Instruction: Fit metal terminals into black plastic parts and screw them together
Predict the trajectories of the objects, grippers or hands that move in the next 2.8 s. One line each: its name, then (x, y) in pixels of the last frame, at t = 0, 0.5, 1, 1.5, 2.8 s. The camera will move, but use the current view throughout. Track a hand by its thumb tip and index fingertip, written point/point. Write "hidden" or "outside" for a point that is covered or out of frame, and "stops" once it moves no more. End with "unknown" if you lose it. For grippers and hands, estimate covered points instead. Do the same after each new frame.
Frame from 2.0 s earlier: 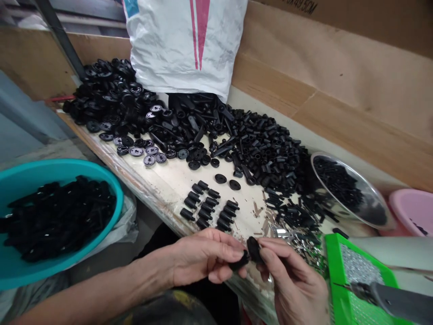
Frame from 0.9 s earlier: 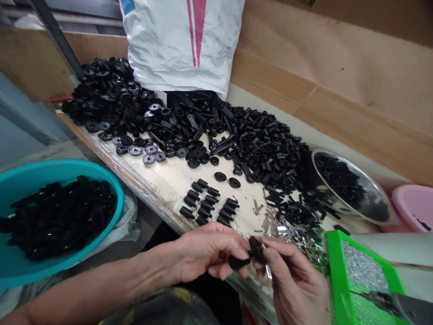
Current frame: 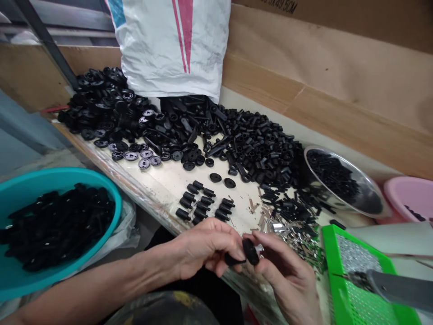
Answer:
black cylindrical plug core with metal terminals: (233, 259) (236, 257) (242, 256) (247, 248) (244, 239)
black oval plastic cap: (250, 252) (251, 254) (253, 253) (254, 250) (255, 242)
left hand: (242, 255)/(246, 258) (243, 252)/(243, 246) (246, 253)/(246, 244) (248, 248)/(247, 242) (241, 246)/(257, 248)

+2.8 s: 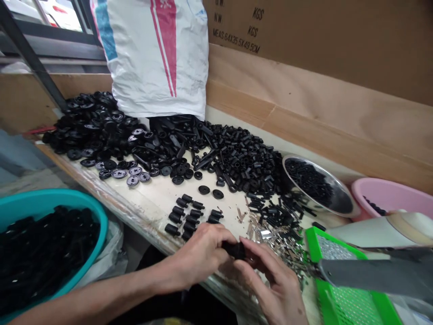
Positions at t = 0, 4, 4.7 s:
black cylindrical plug core with metal terminals: (231, 249) hidden (256, 234)
black oval plastic cap: (241, 251) hidden (268, 239)
left hand: (228, 257)/(243, 257) (211, 162)/(210, 156) (253, 255)/(256, 237)

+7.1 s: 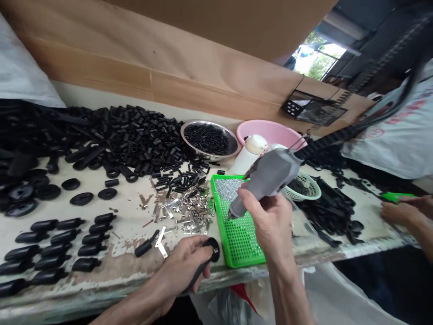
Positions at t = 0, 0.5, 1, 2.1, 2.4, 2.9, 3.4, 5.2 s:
long black plastic housing: (199, 269) (201, 264) (201, 262) (205, 259) (205, 254) (203, 252) (206, 252) hidden
gray electric screwdriver: (267, 178) (262, 177) (255, 175) (236, 181) (253, 168) (250, 172) (238, 181) (152, 255)
right hand: (245, 187)/(247, 180) (235, 187)/(236, 181) (236, 187)/(237, 181) (229, 207)/(227, 198) (238, 184)/(241, 175) (234, 186)/(236, 177) (252, 197)/(251, 187) (157, 243)/(153, 235)

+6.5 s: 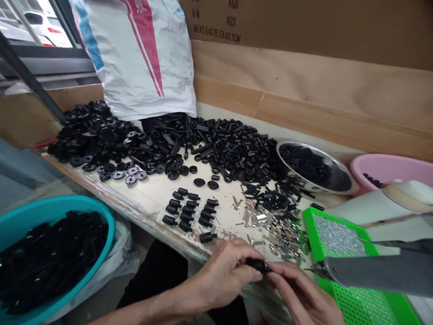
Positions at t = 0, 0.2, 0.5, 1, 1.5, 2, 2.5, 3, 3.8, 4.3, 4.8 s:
black cylindrical plug core with metal terminals: (255, 265) (249, 259) (248, 258) (250, 256) (250, 254) (249, 248) (250, 248) (246, 243) (251, 245) stops
left hand: (259, 275)/(267, 268) (247, 263)/(264, 260) (246, 261)/(264, 261) (248, 254)/(261, 258) (248, 252)/(260, 258) (246, 247)/(254, 254) (243, 245)/(256, 252) (240, 242)/(254, 247) (247, 244)/(257, 250) (246, 243)/(256, 252) (245, 240)/(253, 250)
right hand: (273, 277)/(267, 268) (265, 270)/(260, 265) (263, 269)/(259, 269) (260, 259)/(257, 274) (259, 255)/(257, 271) (258, 247)/(254, 262) (258, 250)/(254, 260) (257, 250)/(254, 263) (259, 247)/(255, 263) (259, 245)/(256, 259) (259, 243)/(256, 259)

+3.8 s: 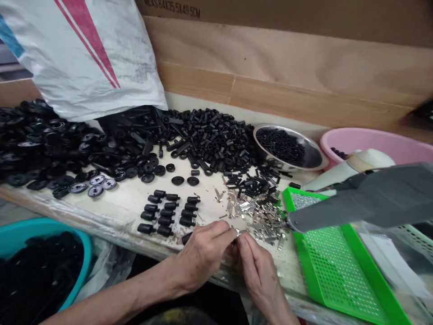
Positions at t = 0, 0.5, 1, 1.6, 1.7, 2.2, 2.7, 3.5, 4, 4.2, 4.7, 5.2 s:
black cylindrical plug core with metal terminals: (233, 240) (233, 240) (233, 237) (229, 233) (229, 233) (230, 235) (231, 236) (229, 232) (227, 231) (226, 234) (227, 238) (227, 222)
left hand: (229, 240)/(239, 243) (228, 239)/(239, 246) (227, 236)/(236, 244) (228, 239)/(240, 236) (228, 238)/(240, 234) (224, 235)/(237, 239) (228, 236)/(235, 243) (224, 231)/(238, 233) (229, 239)/(238, 234) (227, 239)/(237, 237) (224, 237)/(235, 242) (225, 225)/(235, 225)
right hand: (241, 241)/(239, 257) (241, 238)/(239, 253) (241, 236)/(240, 253) (242, 235)/(240, 249) (243, 235)/(240, 250) (239, 234)/(237, 249) (239, 233)/(236, 249) (239, 231)/(238, 250) (241, 239)/(235, 234) (240, 240)/(235, 240) (237, 239)/(236, 250) (239, 224)/(231, 221)

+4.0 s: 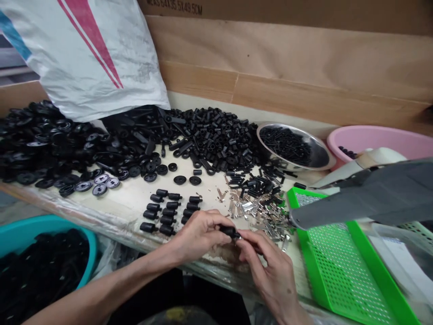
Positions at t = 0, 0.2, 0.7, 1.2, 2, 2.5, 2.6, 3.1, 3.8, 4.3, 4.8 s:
black cylindrical plug core with metal terminals: (229, 231) (228, 234) (229, 238) (229, 222) (224, 220) stops
black cylindrical plug core with wires: hidden hidden hidden hidden (192, 238) (194, 246) (193, 246) (198, 257) (206, 253) (211, 252) (212, 246)
left hand: (231, 239)/(240, 235) (229, 240)/(239, 237) (226, 237)/(237, 242) (227, 224)/(237, 225) (189, 242)/(194, 237) (194, 245)/(200, 249) (195, 247)/(203, 249) (203, 258)/(217, 253) (207, 251)/(222, 252) (210, 252)/(224, 249) (216, 253)/(225, 247)
right hand: (243, 240)/(238, 235) (243, 240)/(237, 240) (239, 240)/(238, 250) (241, 224)/(233, 221) (244, 245)/(237, 234) (209, 245)/(202, 244) (211, 247)/(204, 247) (216, 257)/(210, 262) (221, 254)/(220, 267) (224, 248)/(219, 263) (230, 254)/(224, 250)

